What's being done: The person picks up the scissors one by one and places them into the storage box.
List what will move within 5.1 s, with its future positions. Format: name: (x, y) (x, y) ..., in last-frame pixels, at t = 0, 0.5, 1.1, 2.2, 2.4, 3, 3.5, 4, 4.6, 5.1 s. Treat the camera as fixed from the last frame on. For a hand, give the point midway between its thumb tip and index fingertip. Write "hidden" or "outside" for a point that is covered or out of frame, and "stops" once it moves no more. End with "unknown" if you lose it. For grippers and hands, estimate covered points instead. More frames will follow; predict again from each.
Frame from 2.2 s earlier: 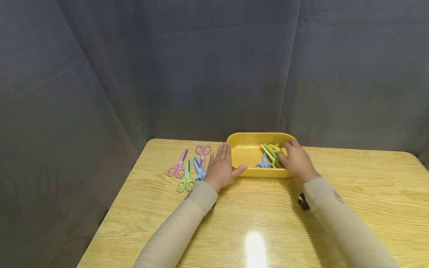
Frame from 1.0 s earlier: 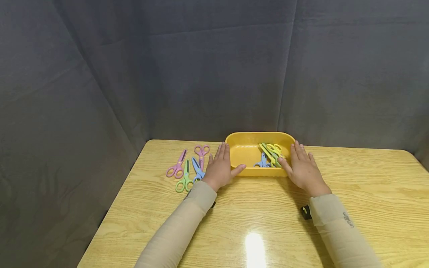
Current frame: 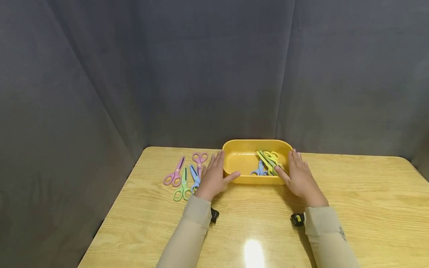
blue scissors: (195, 178) (195, 178) (195, 178) (195, 178) (201, 168) (203, 169) (204, 169) (207, 167) (212, 164) (216, 159)
left hand: (231, 160) (219, 163) (212, 175) (208, 185) (208, 184) (209, 183) (212, 180) (214, 176) (216, 171) (219, 166)

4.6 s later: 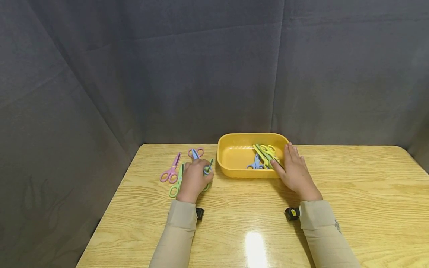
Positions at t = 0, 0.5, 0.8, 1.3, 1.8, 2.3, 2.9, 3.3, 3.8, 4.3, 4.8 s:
blue scissors: (199, 162) (202, 156) (205, 155) (214, 155) (221, 157) (221, 157) (226, 159) (229, 159) (234, 160) stops
left hand: (213, 167) (216, 162) (220, 161) (226, 163) (232, 166) (232, 165) (234, 167) (237, 166) stops

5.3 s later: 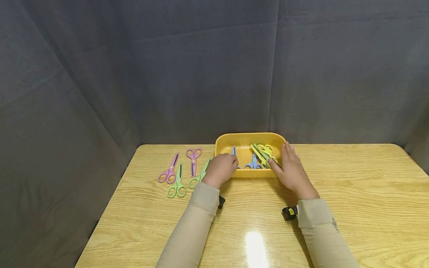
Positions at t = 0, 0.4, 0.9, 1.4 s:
left hand: (236, 162) (237, 160) (233, 162) (224, 161)

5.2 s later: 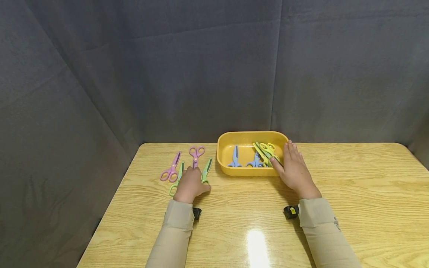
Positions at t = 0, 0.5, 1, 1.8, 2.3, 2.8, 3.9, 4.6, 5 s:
light green scissors: (205, 173) (205, 169) (204, 165) (207, 160) (212, 159) (215, 160) (228, 155) (236, 150) (239, 151)
left hand: (207, 182) (205, 175) (205, 170) (210, 165) (214, 164) (217, 164) (229, 160) (236, 154) (241, 154)

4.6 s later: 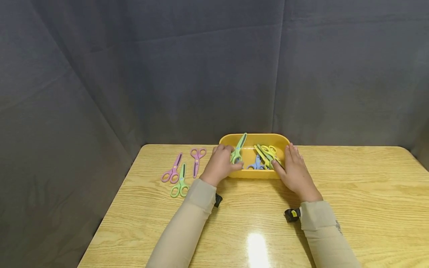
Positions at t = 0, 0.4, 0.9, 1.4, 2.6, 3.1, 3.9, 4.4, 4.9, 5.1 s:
light green scissors: (237, 152) (240, 153) (244, 154) (244, 156) stops
left hand: (237, 156) (242, 156) (245, 158) (244, 161) (242, 165) (242, 164) (242, 165) (242, 159) stops

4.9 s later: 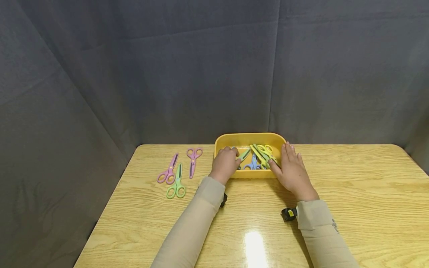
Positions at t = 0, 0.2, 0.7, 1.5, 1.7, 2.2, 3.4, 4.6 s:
left hand: (239, 157) (239, 156) (238, 157) (229, 160) (225, 158) (204, 164) (183, 182) (185, 185)

